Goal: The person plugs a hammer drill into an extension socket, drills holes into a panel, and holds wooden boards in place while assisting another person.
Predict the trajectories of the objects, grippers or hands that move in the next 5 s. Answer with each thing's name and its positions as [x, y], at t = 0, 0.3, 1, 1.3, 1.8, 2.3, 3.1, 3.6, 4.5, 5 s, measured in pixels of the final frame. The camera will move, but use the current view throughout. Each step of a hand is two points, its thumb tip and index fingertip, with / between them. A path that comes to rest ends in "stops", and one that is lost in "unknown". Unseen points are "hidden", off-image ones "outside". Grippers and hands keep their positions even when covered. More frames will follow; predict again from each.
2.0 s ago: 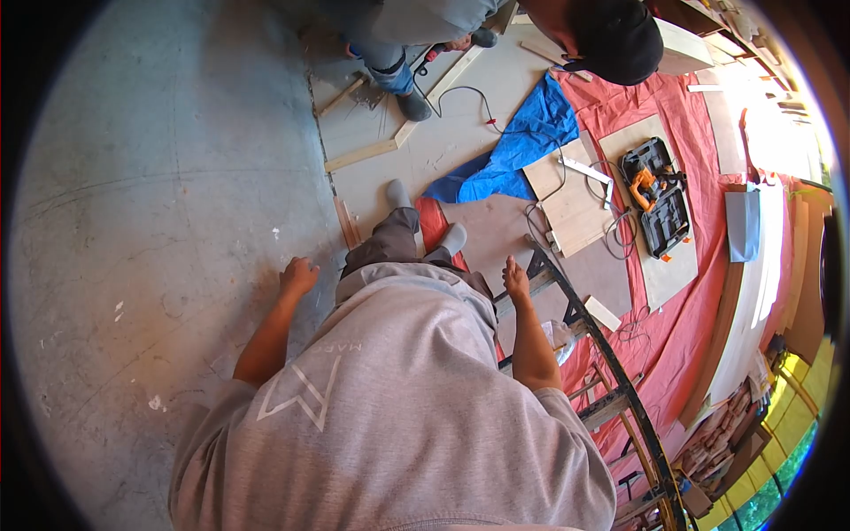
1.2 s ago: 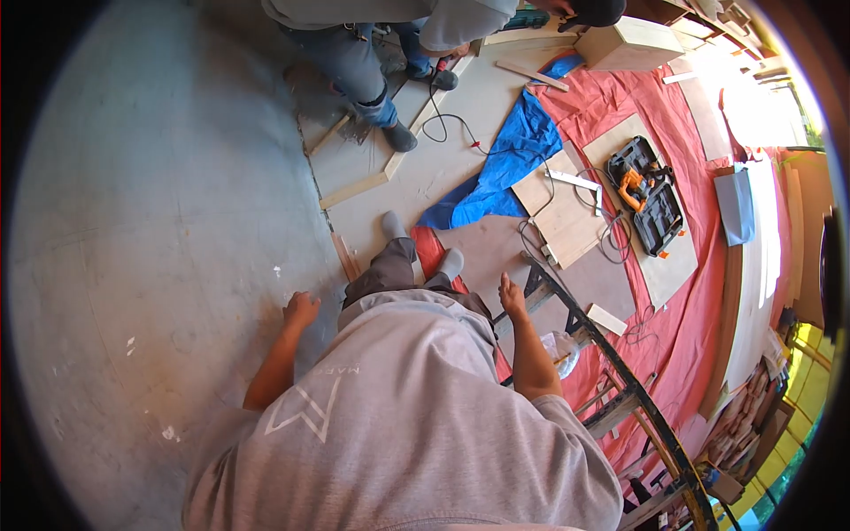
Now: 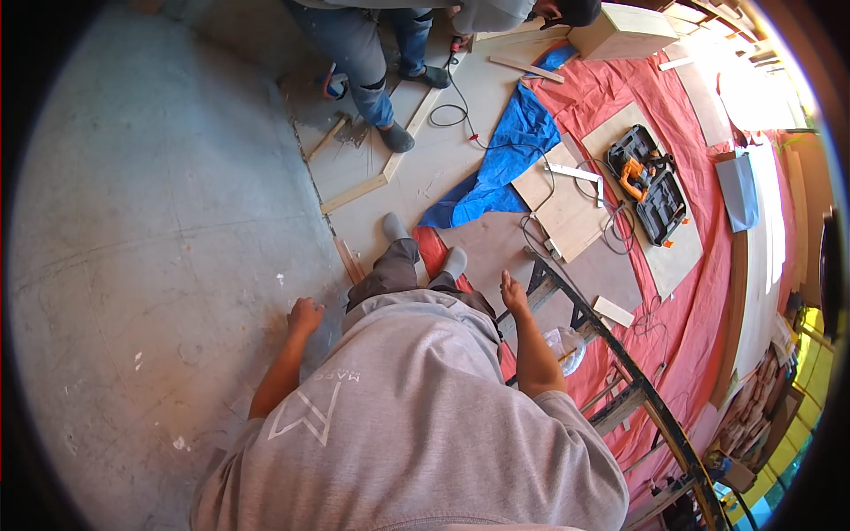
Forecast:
left hand: [321, 307]/[313, 302] [322, 307]/[312, 302] [321, 307]/[312, 302] [320, 306]/[311, 301] [319, 304]/[311, 300] [321, 306]/[311, 300] [320, 303]/[312, 299] [318, 302]/[309, 297] [312, 303]/[302, 296] [308, 291]/[298, 282]
right hand: [505, 271]/[504, 284] [505, 271]/[504, 284] [504, 270]/[504, 283] [505, 269]/[505, 282] [506, 268]/[505, 282] [506, 269]/[505, 284] [506, 269]/[504, 285] [505, 270]/[503, 284] [503, 275]/[498, 286] [502, 289]/[494, 295]

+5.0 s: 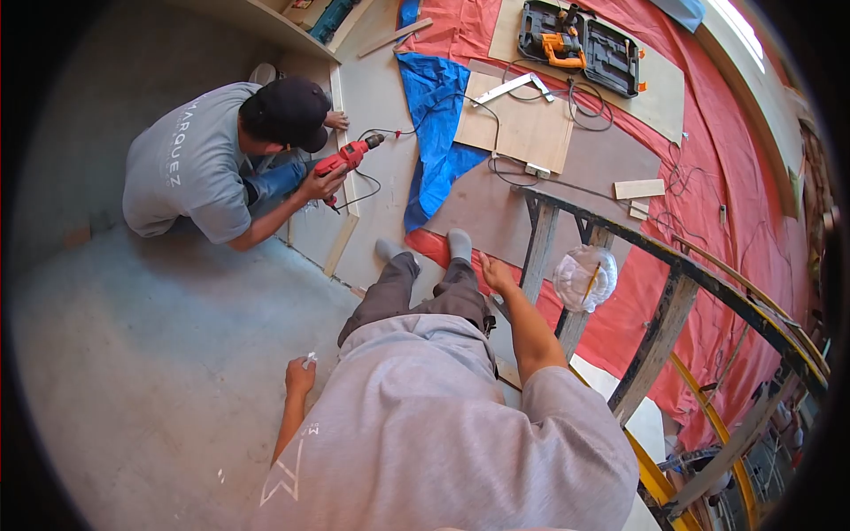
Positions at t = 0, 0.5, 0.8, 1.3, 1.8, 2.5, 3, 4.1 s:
left hand: [314, 362]/[306, 359] [316, 355]/[306, 350] [322, 358]/[313, 354] [325, 356]/[317, 352] [316, 335]/[315, 339] [289, 276]/[291, 278] [301, 216]/[297, 218] [580, 39]/[576, 35]
right hand: [481, 254]/[484, 263] [492, 264]/[494, 277] [486, 259]/[492, 270] [474, 237]/[482, 246] [480, 239]/[488, 249] [483, 266]/[486, 267] [541, 191]/[539, 196] [628, 242]/[640, 225]

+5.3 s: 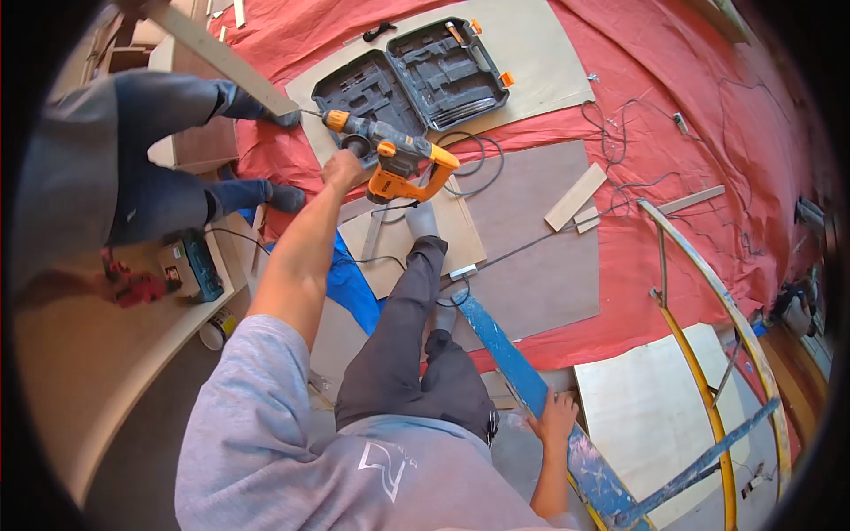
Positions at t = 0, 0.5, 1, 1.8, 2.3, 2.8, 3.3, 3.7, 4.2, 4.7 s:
orange and grey hammer drill: [392, 153] [420, 309] [394, 419] [386, 458] [408, 458] [390, 424] [361, 383] [380, 379] [406, 401] [399, 410]
left hand: [357, 170]/[349, 165] [412, 374]/[401, 378] [353, 506]/[348, 499] [346, 482]/[349, 481] [361, 486]/[364, 484] [363, 448]/[361, 441] [330, 417]/[343, 408] [343, 404]/[345, 396] [380, 418]/[374, 409] [376, 432]/[374, 426]
right hand: [532, 419]/[556, 385] [442, 373]/[476, 349] [444, 422]/[448, 412] outside/[341, 521] outside/[371, 518] [356, 505]/[350, 490] [342, 424]/[344, 408] [355, 420]/[356, 405] [358, 464]/[355, 448] [354, 475]/[352, 461]

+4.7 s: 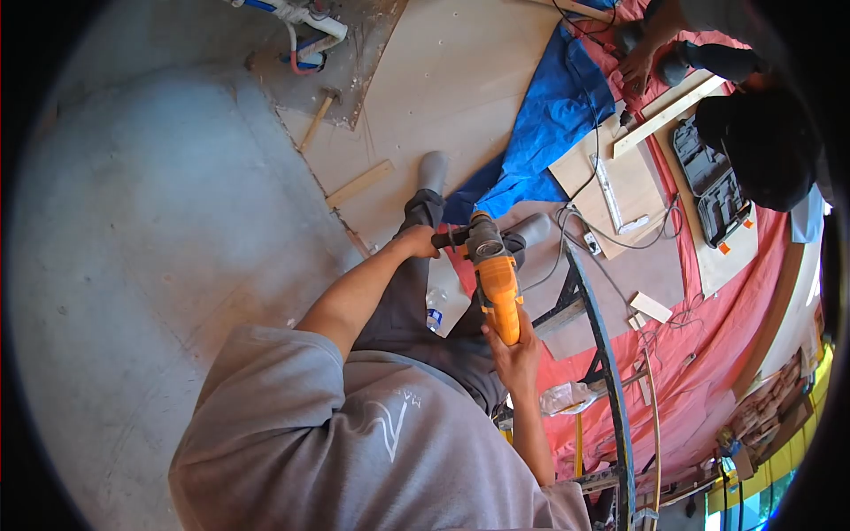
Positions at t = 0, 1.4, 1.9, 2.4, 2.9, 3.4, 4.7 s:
orange and grey hammer drill: [494, 272] [464, 257] [508, 249] [613, 215] [623, 204] [619, 192] [622, 190]
left hand: [437, 259]/[432, 247] [413, 254]/[414, 243] [482, 237]/[497, 243] [605, 222]/[596, 219] [619, 213]/[612, 213] [620, 191]/[614, 189] [625, 193]/[618, 188]
right hand: [486, 326]/[511, 303] [441, 325]/[469, 296] [473, 279]/[509, 253] [581, 233]/[601, 224] [632, 242]/[631, 230] [640, 238]/[642, 245] [620, 192]/[617, 197]

